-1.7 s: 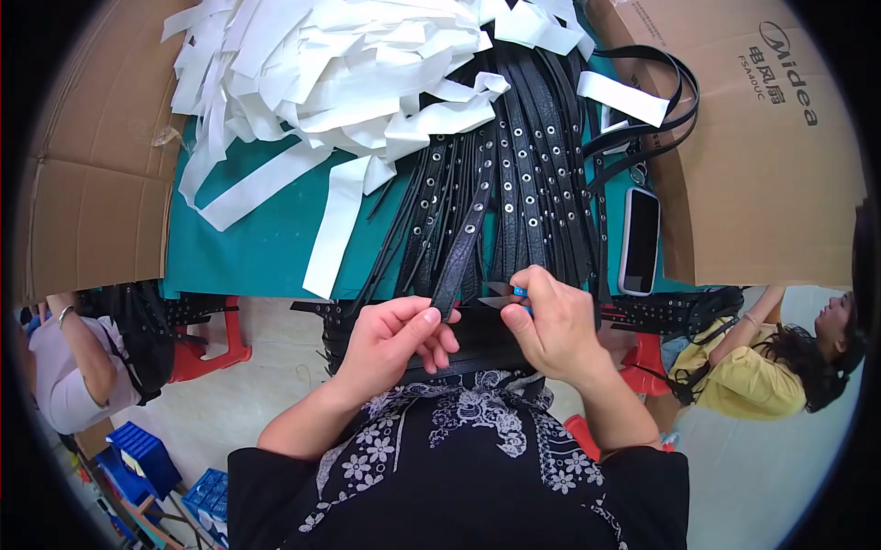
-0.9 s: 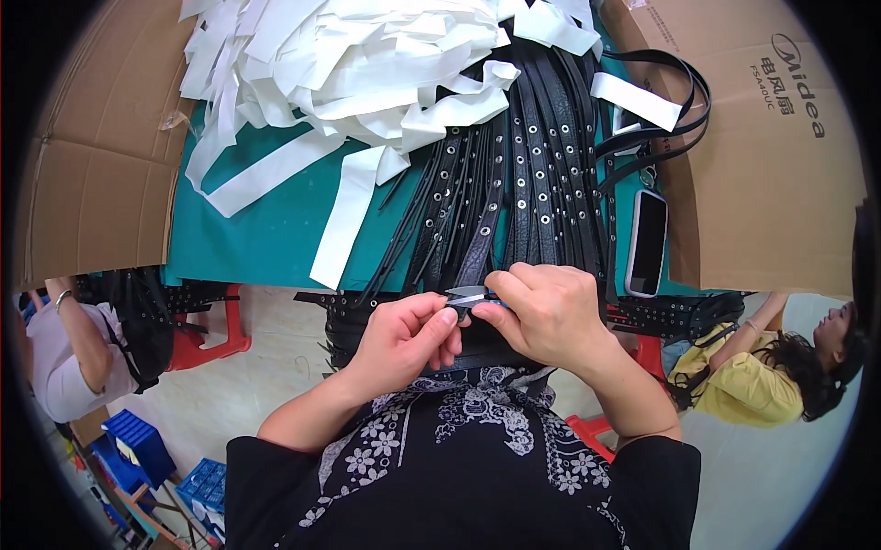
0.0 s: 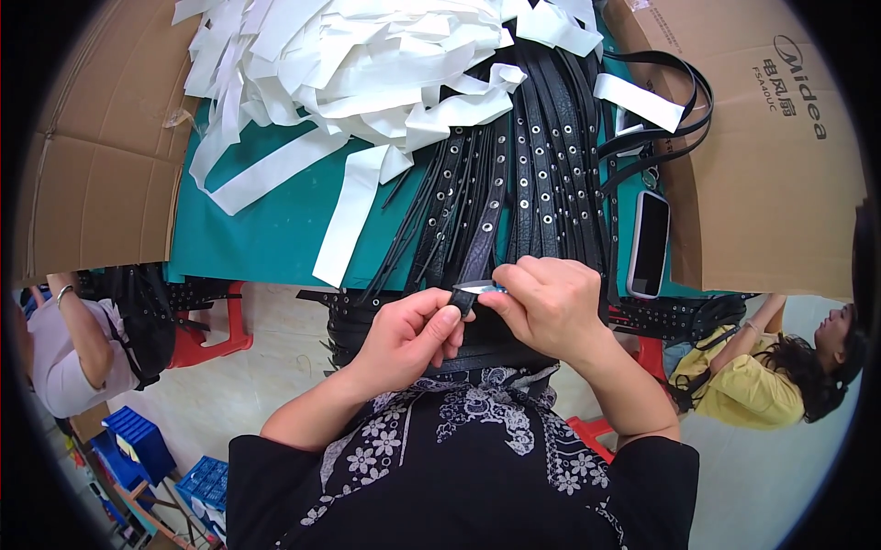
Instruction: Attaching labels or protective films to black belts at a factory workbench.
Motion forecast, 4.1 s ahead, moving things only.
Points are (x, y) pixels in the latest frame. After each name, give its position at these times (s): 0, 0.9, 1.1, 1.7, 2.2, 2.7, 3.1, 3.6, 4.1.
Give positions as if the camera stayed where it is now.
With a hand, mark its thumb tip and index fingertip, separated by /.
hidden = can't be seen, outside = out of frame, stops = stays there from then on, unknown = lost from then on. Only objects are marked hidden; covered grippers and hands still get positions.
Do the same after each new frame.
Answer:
blue-handled thread snips: (486, 287) (495, 256) (495, 260) (530, 274) (510, 283) (509, 281) (507, 277) (506, 276) (490, 273)
left hand: (454, 310)/(465, 320) (407, 298)/(419, 305) (441, 306)/(446, 296) (448, 310)/(459, 285) (452, 317)/(466, 293) (456, 319)/(472, 293) (453, 313)/(473, 293) (438, 305)/(465, 293) (436, 307)/(461, 298)
right hand: (492, 291)/(510, 280) (476, 253)/(448, 258) (478, 261)/(449, 263) (535, 278)/(515, 267) (516, 295)/(517, 266) (515, 290)/(510, 265) (514, 290)/(511, 267) (517, 286)/(518, 261) (503, 283)/(499, 259)

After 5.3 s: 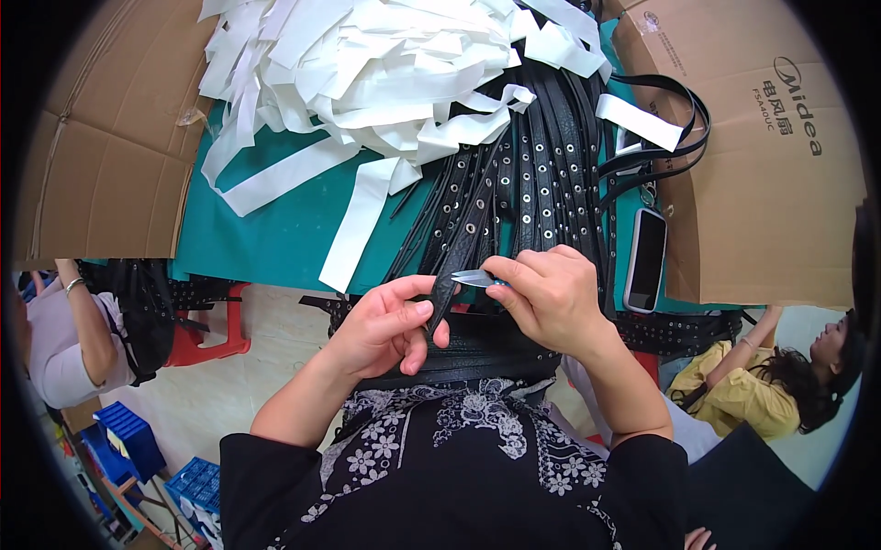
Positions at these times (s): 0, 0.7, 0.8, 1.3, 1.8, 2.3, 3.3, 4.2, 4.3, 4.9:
blue-handled thread snips: (486, 279) (514, 284) (502, 297) (486, 309) (490, 313) (499, 310) (495, 308) (545, 298) (516, 311) (588, 299)
black leather belt with eyelets: (471, 228) (472, 220) (474, 221) (481, 229) (483, 230) (485, 232) (490, 236) (498, 237) (513, 245) (542, 250)
left hand: (424, 302)/(451, 291) (418, 282)/(439, 301) (419, 283)/(436, 304) (434, 294)/(436, 307) (439, 294)/(442, 301) (440, 294)/(444, 301) (446, 296)/(450, 306) (455, 305)/(455, 315) (468, 308)/(465, 315) (500, 302)/(494, 314)
right hand: (495, 287)/(497, 269) (511, 298)/(514, 271) (506, 306)/(509, 277) (495, 322)/(499, 292) (497, 325)/(501, 298) (505, 328)/(506, 301) (506, 318)/(508, 289) (500, 308)/(521, 290) (479, 317)/(497, 309) (564, 287)/(564, 299)

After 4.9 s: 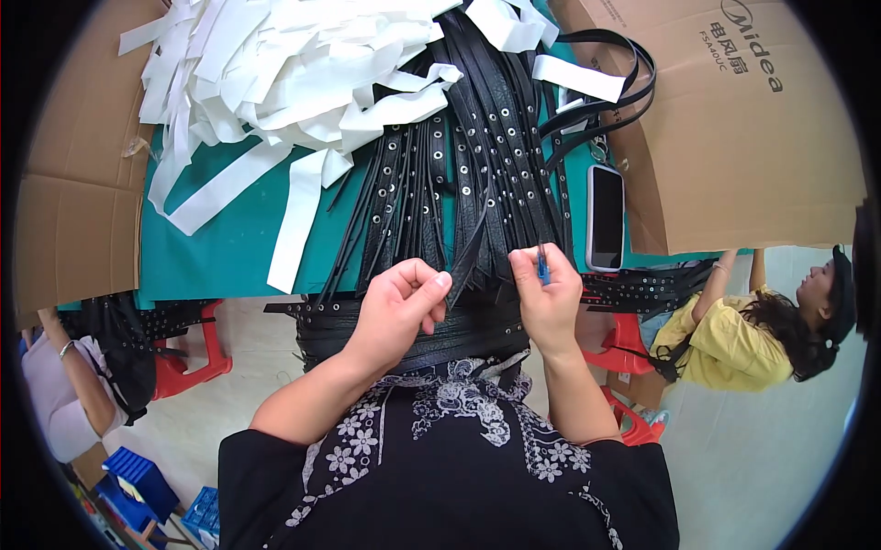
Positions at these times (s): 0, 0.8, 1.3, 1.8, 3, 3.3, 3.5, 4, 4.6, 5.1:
blue-handled thread snips: (542, 264) (489, 288) (478, 284) (545, 234) (483, 271) (482, 274) (483, 276) (473, 273) (547, 154) (515, 269)
black leather belt with eyelets: (483, 220) (474, 217) (469, 218) (456, 212) (437, 188) (430, 190) (429, 194) (420, 190) (444, 248) (473, 252)
left hand: (447, 280)/(442, 293) (427, 270)/(428, 290) (425, 279)/(427, 293) (421, 294)/(428, 303) (421, 221)/(439, 230) (407, 198)/(433, 209) (404, 196)/(430, 204) (412, 179)/(431, 174) (294, 419)/(288, 424) (454, 245)/(457, 233)
right hand: (514, 255)/(517, 267) (476, 299)/(495, 279) (476, 294)/(492, 281) (522, 239)/(515, 245) (449, 285)/(466, 275) (447, 286)/(462, 277) (447, 289)/(462, 279) (442, 280)/(458, 273) (514, 146)/(526, 150) (480, 268)/(496, 274)

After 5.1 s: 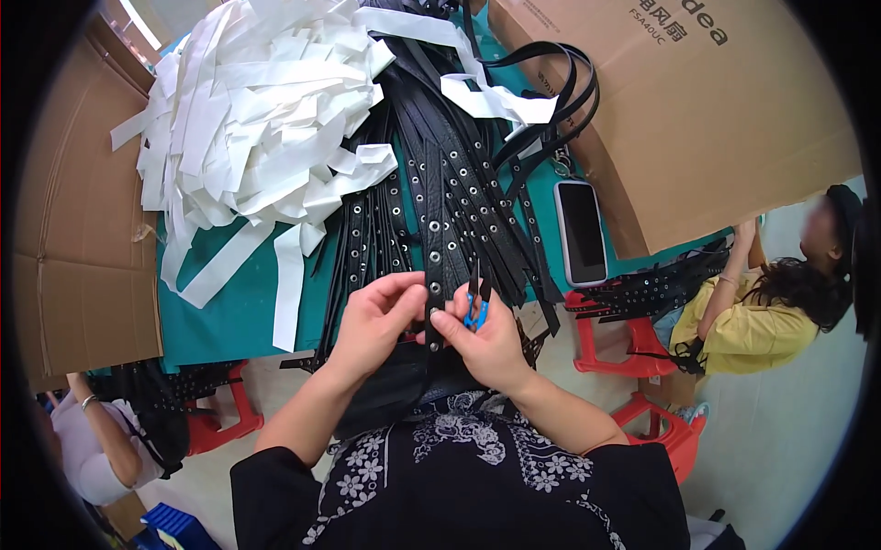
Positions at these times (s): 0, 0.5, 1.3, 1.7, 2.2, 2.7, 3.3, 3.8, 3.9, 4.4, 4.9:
blue-handled thread snips: (476, 305) (476, 322) (473, 293) (480, 304) (602, 347) (548, 302) (445, 200) (464, 279) (453, 302) (427, 302) (421, 297)
black leather belt with eyelets: (435, 296) (437, 302) (475, 313) (465, 348) (528, 372) (445, 354) hidden hidden hidden hidden hidden
black leather belt with eyelets: hidden hidden hidden hidden hidden hidden (406, 214) (393, 249) stops
left hand: (416, 292)/(422, 280) (425, 300)/(433, 309) (437, 375)/(431, 372) (438, 374)/(429, 375) (458, 395)/(465, 378) (492, 392)/(499, 376) (360, 295)/(373, 276) (394, 332)/(398, 320) stops
right hand: (441, 310)/(459, 313) (441, 329)/(456, 327) (478, 292)/(480, 307) (482, 299)/(477, 304) (615, 334)/(616, 330) (529, 299)/(534, 291) (416, 212)/(436, 219) (449, 285)/(453, 278) (445, 310)/(454, 289) (425, 312)/(435, 291) (421, 304)/(433, 283)

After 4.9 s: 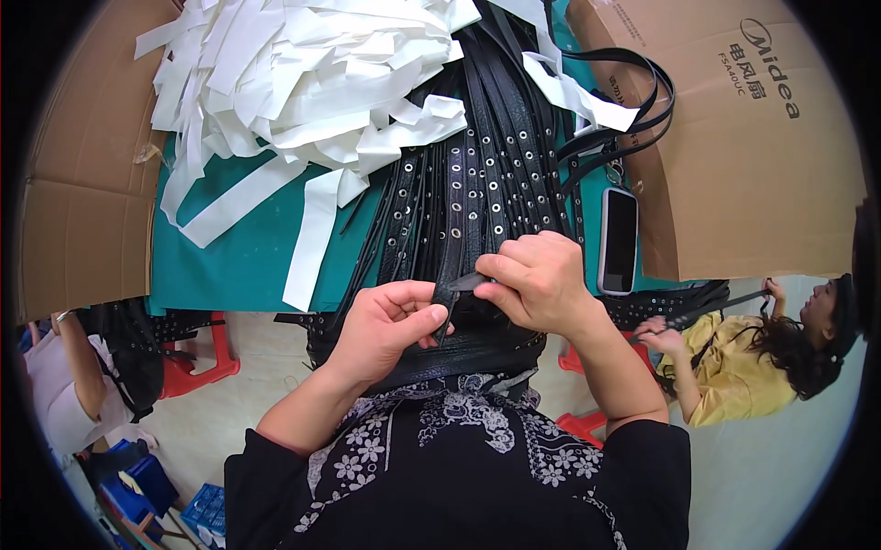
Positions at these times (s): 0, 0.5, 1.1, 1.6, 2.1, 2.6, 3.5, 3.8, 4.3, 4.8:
blue-handled thread snips: (478, 280) (477, 271) (506, 266) (468, 263) (468, 289) (451, 284) (505, 258) (471, 278) (489, 292) (487, 326)
black leather belt with eyelets: (456, 220) (446, 212) (449, 220) (448, 220) (449, 224) (453, 225) (447, 224) (444, 236) (444, 236) (455, 237)
left hand: (440, 310)/(451, 297) (422, 301)/(439, 291) (414, 291)/(436, 281) (419, 313)/(433, 297) (425, 317)/(434, 297) (424, 316)/(434, 301) (418, 316)/(427, 294) (428, 324)/(430, 313) (432, 331)/(433, 329) (445, 337)/(439, 336)
right hand: (478, 288)/(492, 268) (478, 282)/(491, 260) (501, 268)/(500, 259) (437, 266)/(443, 275) (465, 300)/(482, 276) (449, 296)/(463, 270) (478, 254)/(471, 257) (447, 283)/(434, 291) (468, 292)/(466, 288) (477, 337)/(490, 312)

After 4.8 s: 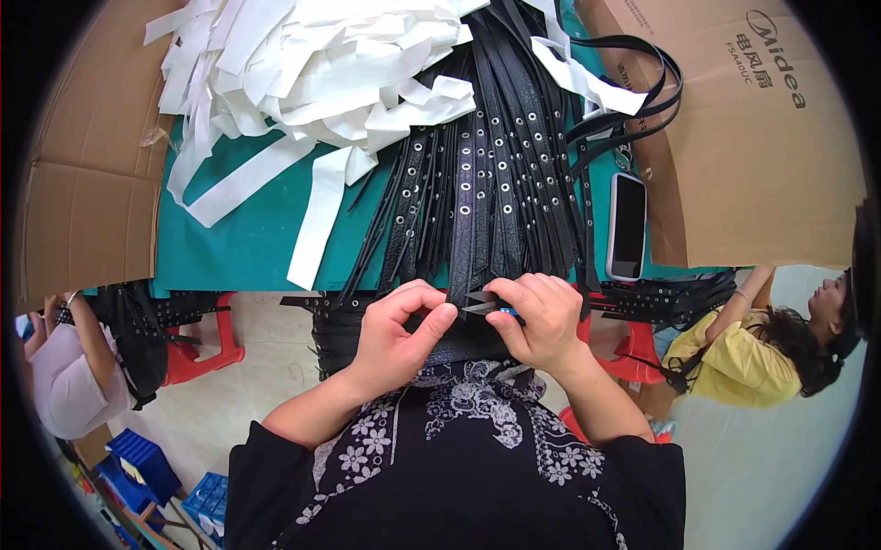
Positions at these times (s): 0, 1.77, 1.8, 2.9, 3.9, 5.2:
blue-handled thread snips: (496, 304) hidden hidden (456, 209) (487, 288) (586, 241)
black leather belt with eyelets: (464, 213) (489, 206) (489, 206) (426, 183) (455, 239) (486, 282)
left hand: (452, 314)/(447, 314) (486, 255)/(492, 253) (490, 254)/(495, 253) (373, 273)/(397, 272) (404, 259)/(414, 249) (410, 330)/(425, 323)
right hand: (486, 314)/(498, 289) (507, 290)/(514, 290) (508, 289)/(516, 291) (407, 212)/(439, 220) (442, 291)/(467, 300) (579, 227)/(584, 235)

